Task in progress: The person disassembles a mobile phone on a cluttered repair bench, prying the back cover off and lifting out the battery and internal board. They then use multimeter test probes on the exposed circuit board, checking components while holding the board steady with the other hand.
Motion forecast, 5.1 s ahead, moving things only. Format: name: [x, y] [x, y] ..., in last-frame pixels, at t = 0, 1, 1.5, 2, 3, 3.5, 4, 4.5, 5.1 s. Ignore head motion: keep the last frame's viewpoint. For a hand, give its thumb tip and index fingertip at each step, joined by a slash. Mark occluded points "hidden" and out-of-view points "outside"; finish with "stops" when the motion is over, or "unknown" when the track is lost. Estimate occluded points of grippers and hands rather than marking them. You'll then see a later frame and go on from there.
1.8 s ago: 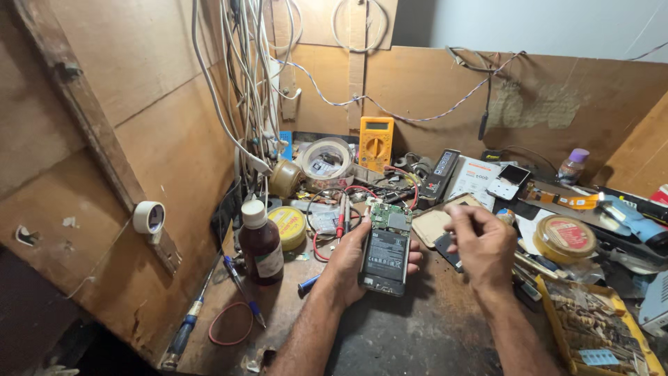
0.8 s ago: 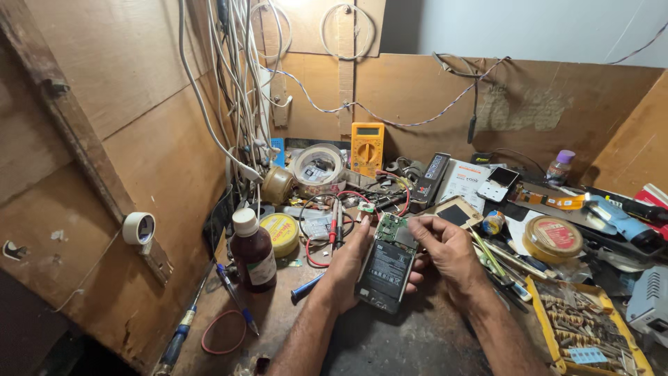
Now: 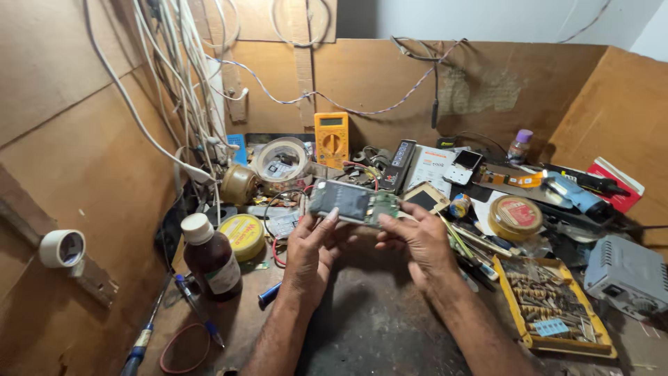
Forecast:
opened smartphone with exposed battery and circuit board: [354, 204] [353, 239] [354, 238] [351, 236] [336, 233] [333, 232] stops
metal tweezers: hidden hidden hidden [541, 200] [401, 244] [401, 253] [386, 248] stops
left hand: [330, 215]/[335, 208] [348, 227]/[348, 224] [350, 225]/[346, 217] [343, 221]/[342, 213] [320, 205]/[338, 203] [313, 203]/[336, 201] [307, 203]/[333, 199] stops
right hand: [385, 218]/[387, 202] [474, 242]/[478, 238] [501, 238]/[506, 233] [551, 206]/[544, 202] [393, 239]/[389, 233] [386, 249]/[388, 246] [386, 253]/[387, 248] [382, 254]/[383, 246] [382, 251]/[381, 252]

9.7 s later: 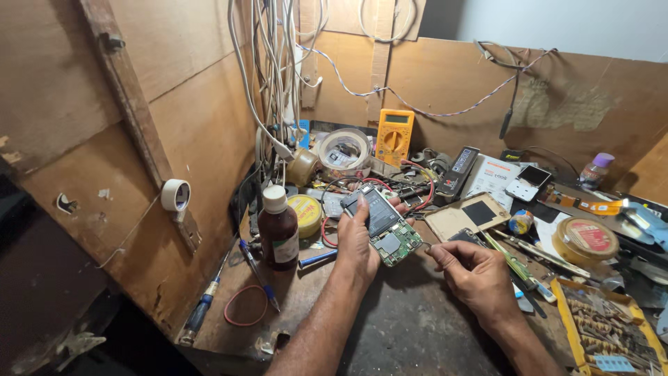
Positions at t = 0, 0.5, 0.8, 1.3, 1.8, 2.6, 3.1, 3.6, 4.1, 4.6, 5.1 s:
opened smartphone with exposed battery and circuit board: [382, 225] [383, 225] [383, 225] [384, 225] [382, 224] [427, 245] [428, 270] [416, 248] stops
metal tweezers: [432, 248] [433, 248] [432, 248] [433, 246] [448, 241] [497, 241] [493, 244] [449, 248] stops
left hand: [359, 196]/[377, 194] [359, 197]/[379, 194] [360, 196]/[381, 194] [360, 196]/[382, 194] [358, 192]/[383, 193] [407, 221]/[410, 212] [430, 248]/[437, 245] [409, 232]/[408, 216] stops
right hand: [436, 251]/[431, 259] [434, 252]/[427, 253] [434, 252]/[426, 254] [434, 250]/[427, 253] [442, 243]/[444, 248] [475, 229]/[473, 241] [474, 224]/[466, 232] [436, 243]/[437, 211] [437, 242]/[434, 217] [432, 245]/[425, 223] [435, 244]/[429, 221]

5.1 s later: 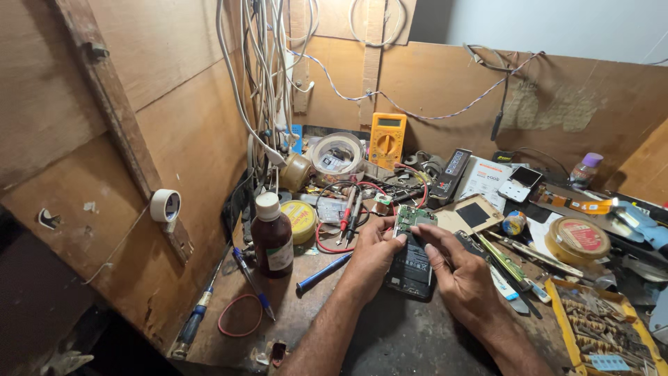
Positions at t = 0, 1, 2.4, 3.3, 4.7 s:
metal tweezers: [443, 254] [469, 246] [467, 250] [459, 250] [454, 250]
left hand: [405, 237]/[406, 222] [406, 239]/[410, 216] [400, 233]/[399, 207] [399, 236]/[398, 215] [401, 235]/[396, 215]
right hand: [430, 247]/[423, 225] [455, 234]/[450, 216] [451, 237]/[450, 232] [443, 244]/[447, 239] [440, 244]/[444, 241]

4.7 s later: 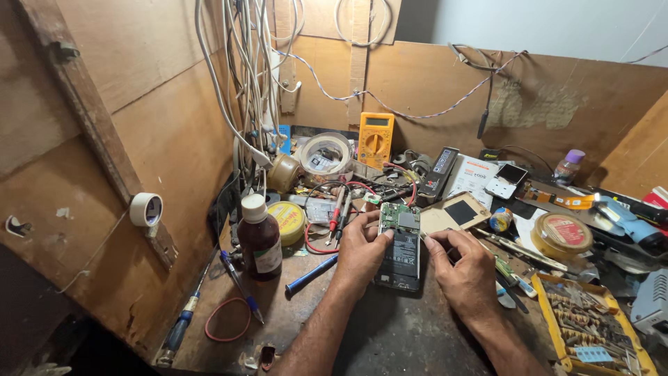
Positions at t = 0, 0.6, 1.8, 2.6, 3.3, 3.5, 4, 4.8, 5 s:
metal tweezers: [443, 248] [443, 248] [436, 250] [436, 250] [454, 243] [455, 242] [456, 244] [445, 245] [439, 246]
right hand: [429, 242]/[432, 239] [428, 242]/[432, 240] [424, 245]/[427, 240] [424, 243]/[427, 239] [440, 233]/[446, 232] [441, 233]/[445, 232] [441, 233]/[445, 230] [425, 235]/[424, 243] [418, 241]/[418, 253]

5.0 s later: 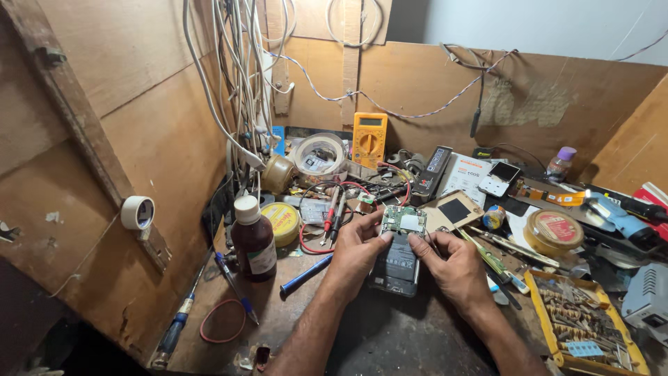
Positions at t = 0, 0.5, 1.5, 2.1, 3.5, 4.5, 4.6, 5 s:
opened smartphone with exposed battery and circuit board: [399, 250] [412, 240] [390, 224] [368, 224] stops
metal tweezers: [433, 244] [473, 240] [450, 267] [437, 253] [433, 251] stops
left hand: [391, 236]/[388, 210] [404, 252]/[403, 220] [410, 239]/[380, 194] [367, 219]/[362, 196] [363, 214]/[356, 194] [365, 213]/[368, 206] [365, 214]/[369, 206] [363, 213]/[359, 195]
right hand: [413, 240]/[412, 251] [453, 224]/[451, 239] [438, 232]/[433, 241] [420, 240]/[415, 228] [420, 248]/[419, 241] [422, 242]/[423, 235] stops

